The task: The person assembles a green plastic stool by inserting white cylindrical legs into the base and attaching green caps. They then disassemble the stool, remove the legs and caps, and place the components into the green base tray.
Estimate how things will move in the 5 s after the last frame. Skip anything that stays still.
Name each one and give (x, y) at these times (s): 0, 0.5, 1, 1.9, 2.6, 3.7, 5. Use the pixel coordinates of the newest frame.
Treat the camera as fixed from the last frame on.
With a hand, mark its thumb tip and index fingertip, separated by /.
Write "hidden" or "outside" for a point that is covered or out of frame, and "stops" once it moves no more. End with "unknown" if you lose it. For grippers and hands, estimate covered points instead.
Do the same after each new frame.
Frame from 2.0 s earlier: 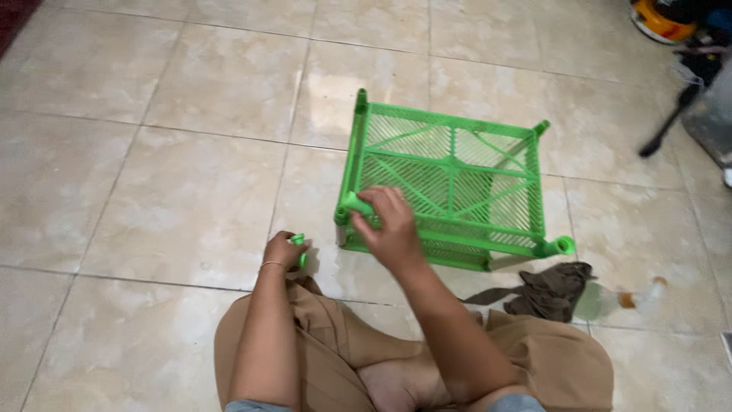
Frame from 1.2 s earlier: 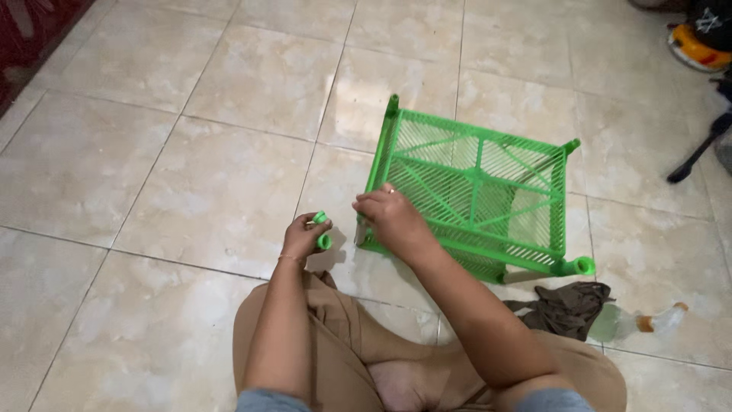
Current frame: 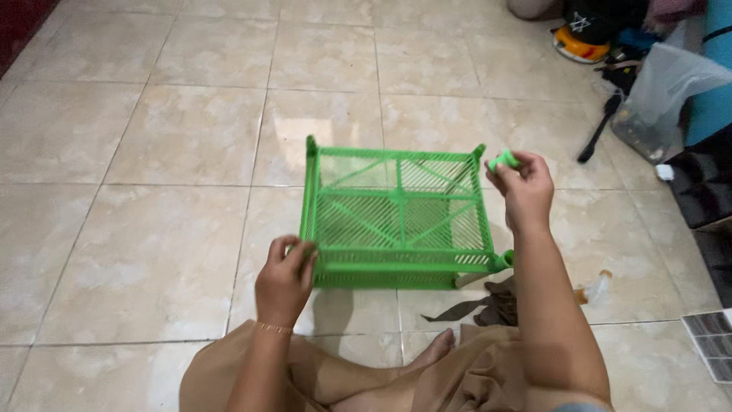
green slotted plastic tray: (399, 206) (399, 206) (399, 206) (399, 206) (399, 206) (399, 206) (380, 245)
green slotted plastic tray: (387, 278) (387, 278) (387, 278) (387, 278) (387, 278) (387, 278) (383, 240)
green plastic cap: (502, 161) (473, 135) (464, 139) (466, 141) (465, 140) (462, 141) hidden
green plastic cap: (304, 290) (278, 298) (260, 204) (268, 150) hidden (288, 158) hidden
left hand: (316, 256)/(309, 243) (263, 255)/(280, 253) (264, 202)/(260, 190) (281, 153)/(276, 139) (293, 162)/(299, 140) (308, 309)/(300, 296) (282, 204)/(261, 172)
right hand: (499, 167)/(510, 155) (470, 141)/(480, 123) (469, 151)/(466, 132) (470, 157)/(468, 131) (470, 156)/(468, 132) (495, 259)/(487, 250) (474, 181)/(482, 186)

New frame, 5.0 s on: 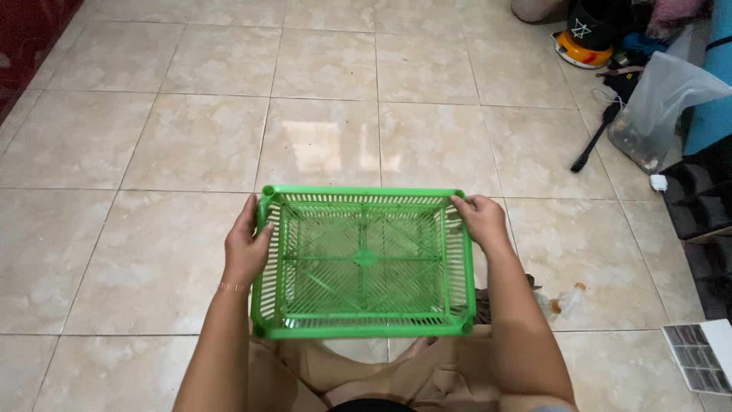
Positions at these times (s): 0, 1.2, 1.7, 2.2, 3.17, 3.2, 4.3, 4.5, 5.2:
green slotted plastic tray: (364, 261) (362, 201) (369, 202) (343, 208) (330, 227) (330, 226) (328, 220) (334, 220) (379, 213)
green slotted plastic tray: (364, 259) (371, 169) (379, 168) (333, 156) (314, 144) (313, 143) (319, 139) (331, 137) (422, 123)
white cylindrical leg: hidden (286, 212) (294, 210) (282, 206) (255, 197) (254, 196) (256, 183) (256, 180) (396, 164)
white cylindrical leg: hidden hidden hidden (292, 244) (230, 193) (229, 193) (233, 197) (244, 192) (328, 140)
white cylindrical leg: hidden hidden hidden (423, 168) (409, 165) (409, 164) (413, 174) (424, 174) (444, 198)
white cylindrical leg: hidden hidden hidden (368, 120) (381, 173) (380, 172) (384, 171) (386, 171) (483, 193)
green plastic cap: hidden hidden hidden (417, 198) (418, 233) (417, 232) hidden hidden (415, 265)
green plastic cap: hidden hidden hidden (310, 267) (251, 268) (251, 267) hidden hidden (309, 204)
dark brown cloth: (485, 304) (485, 304) (485, 304) (506, 306) (504, 328) stops
left hand: (271, 225)/(252, 195) (368, 274)/(347, 255) (377, 282)/(355, 260) (294, 238)/(288, 238) (228, 189)/(232, 188) (230, 190)/(232, 190) (246, 234)/(238, 231) (261, 233)/(239, 221) (399, 296)/(386, 258)
right hand: (454, 202)/(463, 206) (395, 283)/(409, 265) (375, 289)/(378, 260) (435, 289)/(439, 270) (412, 193)/(417, 195) (409, 193)/(412, 198) (406, 201)/(414, 207) (420, 202)/(426, 204) (439, 209)/(435, 200)

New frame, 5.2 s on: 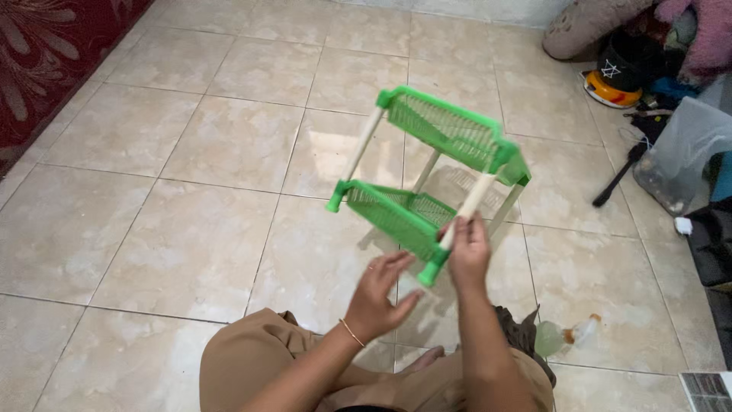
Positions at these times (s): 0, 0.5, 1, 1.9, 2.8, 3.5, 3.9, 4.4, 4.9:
green slotted plastic tray: (403, 217) (422, 218) (378, 228) (360, 237) (360, 238) (362, 257) (356, 259) (342, 251) (341, 259)
green slotted plastic tray: (455, 135) (489, 137) (438, 171) (419, 189) (374, 200) (367, 199) (362, 206) (338, 221) (332, 230)
white cylindrical leg: (364, 143) (396, 135) (338, 156) (317, 183) hidden hidden hidden hidden hidden
white cylindrical leg: (468, 208) (503, 213) (412, 235) hidden hidden hidden hidden hidden hidden
white cylindrical leg: (504, 208) (499, 220) (493, 234) (487, 235) (439, 263) hidden hidden hidden (388, 333)
green plastic cap: hidden hidden hidden hidden (415, 278) (431, 296) (421, 302) hidden hidden
green plastic cap: (428, 276) (452, 272) hidden hidden hidden (291, 293) hidden hidden hidden
green plastic cap: (333, 204) (357, 192) (310, 202) (301, 225) hidden hidden hidden hidden hidden
left hand: (419, 294)/(410, 255) (409, 264)/(401, 235) (420, 237)/(416, 218) (394, 256)/(396, 261) (273, 242)/(288, 254) (253, 235)/(276, 241) (248, 240)/(269, 245) (337, 264)/(318, 262) (319, 270)/(319, 266)
right hand: (462, 218)/(458, 210) (496, 223)/(492, 213) (390, 270)/(396, 249) (417, 243)/(423, 225) (461, 254)/(470, 240) (453, 244)/(455, 234) (444, 265)/(439, 262) (405, 306)/(402, 295) (431, 222)/(432, 211)

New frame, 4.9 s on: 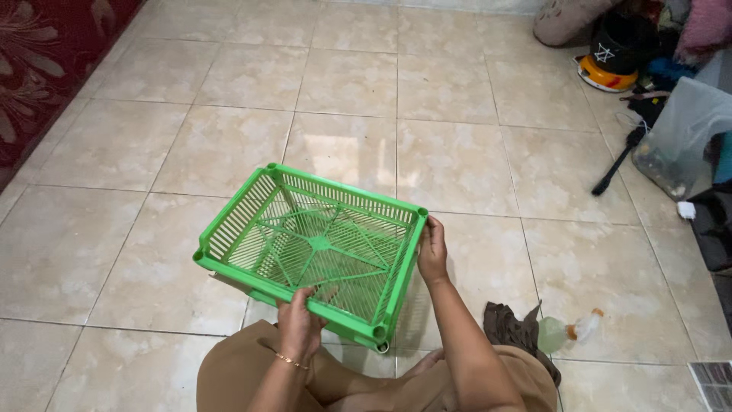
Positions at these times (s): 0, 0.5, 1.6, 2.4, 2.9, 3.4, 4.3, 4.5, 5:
green slotted plastic tray: (332, 272) (347, 280) (364, 282) (399, 269) (400, 266) (404, 245) (397, 247) (394, 240) (384, 234)
green slotted plastic tray: (319, 244) (311, 242) (241, 219) (217, 249) (234, 246) (240, 243) stops
white cylindrical leg: hidden (425, 228) (465, 262) (506, 284) (507, 296) (485, 302) (469, 301) (445, 289) (433, 260)
white cylindrical leg: hidden hidden hidden (402, 175) (416, 174) (451, 166) (449, 168) (464, 178) (463, 183)
white cylindrical leg: hidden hidden (332, 182) (327, 221) (335, 208) (363, 166) (359, 162) (378, 152) (384, 148)
white cylindrical leg: (383, 346) (377, 367) (412, 369) (423, 357) (406, 351) (368, 302) (345, 293) (320, 251) (312, 209)
green plastic cap: hidden hidden hidden hidden hidden hidden hidden (421, 323) (403, 312)
green plastic cap: hidden hidden hidden hidden hidden hidden hidden (323, 285) (306, 256)
left hand: (308, 286)/(309, 280) (280, 284)/(295, 276) (205, 281)/(209, 259) (221, 275)/(213, 273) (245, 272)/(246, 274) (362, 311)/(348, 284) (360, 310)/(347, 295) (352, 288)/(313, 293) (399, 285)/(386, 277)
right hand: (422, 228)/(424, 216) (420, 225)/(422, 213) (462, 247)/(466, 247) (514, 264)/(519, 269) (518, 275)/(523, 280) (482, 287)/(495, 292) (454, 302)/(461, 301) (432, 296)/(437, 293) (419, 261)/(419, 264)

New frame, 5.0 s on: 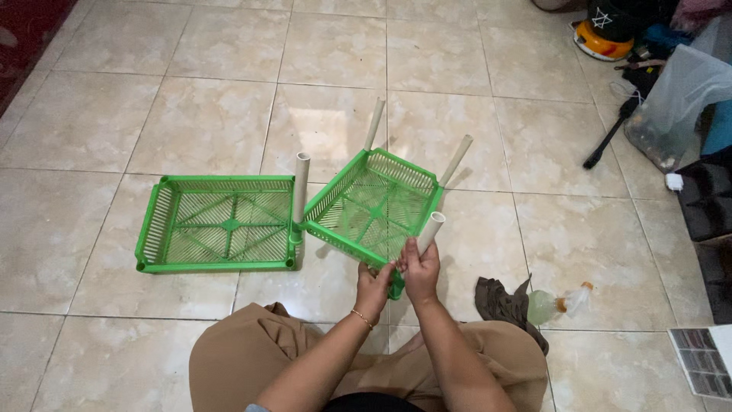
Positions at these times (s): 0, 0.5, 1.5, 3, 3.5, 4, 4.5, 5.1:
green slotted plastic tray: (375, 213) (371, 217) (346, 239) (310, 228) (302, 232) (311, 242) (336, 256) (343, 288)
white cylindrical leg: (424, 239) (441, 221) (460, 237) (454, 240) stops
white cylindrical leg: (455, 160) (464, 182) (452, 223) (481, 207) (467, 234) (462, 240) stops
white cylindrical leg: (374, 124) (391, 128) (386, 143) (383, 140) (372, 132) (390, 152) (436, 173) (470, 173)
white cylindrical leg: (300, 189) (290, 184) (237, 212) (202, 154) (166, 163) (192, 168) (226, 170) (252, 182)
green plastic cap: (295, 237) (285, 226) hidden hidden hidden hidden hidden hidden
left hand: (391, 264)/(377, 256) (360, 270)/(354, 261) (297, 302)/(306, 306) (239, 288)/(250, 281) (216, 299)/(232, 289) (224, 301)/(235, 297) (238, 309)/(253, 304) (220, 301)/(234, 309)
right hand: (410, 240)/(410, 243) (434, 215)/(429, 220) (453, 250)/(465, 243) (475, 208)/(473, 205) (463, 244)/(471, 238) (464, 232)/(472, 228) (422, 182)/(427, 175) (480, 164)/(456, 179)

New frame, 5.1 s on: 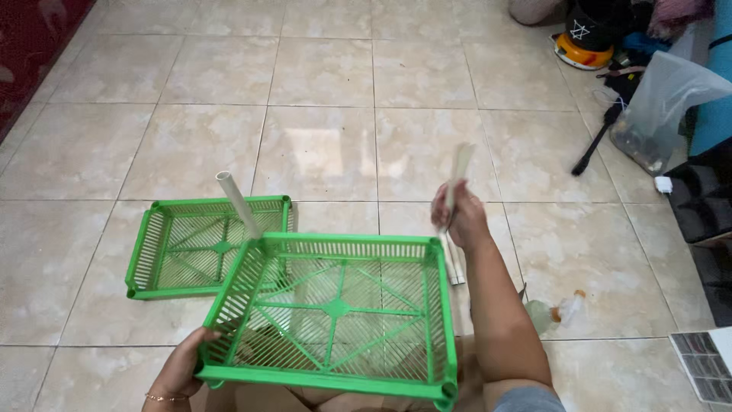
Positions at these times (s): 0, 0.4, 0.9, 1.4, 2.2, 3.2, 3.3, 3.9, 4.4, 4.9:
green slotted plastic tray: (336, 308) (311, 287) (318, 295) (317, 293) (358, 285) (326, 294) (310, 283) (307, 258) (305, 246) (314, 245)
white cylindrical leg: (455, 189) (472, 216) (460, 245) (463, 250) stops
white cylindrical leg: (239, 205) (197, 201) (220, 205) (225, 200) (298, 182) (350, 113) (397, 130) (475, 245) stops
green plastic cap: hidden (204, 380) hidden hidden hidden hidden hidden hidden (256, 364) (269, 364)
green plastic cap: (443, 404) (414, 339) hidden hidden hidden hidden hidden hidden (408, 228) (418, 219)
dark brown cloth: (508, 305) (508, 305) (508, 305) (488, 302) hidden hidden hidden hidden hidden hidden
left hand: (209, 329)/(224, 337) (195, 334)/(208, 337) (210, 337)/(221, 342) (213, 332)/(222, 339) (281, 330)/(287, 308) (227, 324)/(242, 328) (207, 332)/(224, 331) (215, 334)/(228, 331) (225, 328)/(243, 322) (235, 329)/(261, 323)
right hand: (465, 179)/(441, 195) (469, 229)/(469, 224) (463, 253)/(467, 247) (479, 306)/(486, 311) (283, 206)/(300, 184) (360, 138)/(353, 133) (405, 150)/(398, 146) (477, 259)/(484, 255) (473, 256)/(476, 252) (427, 224)/(422, 207)

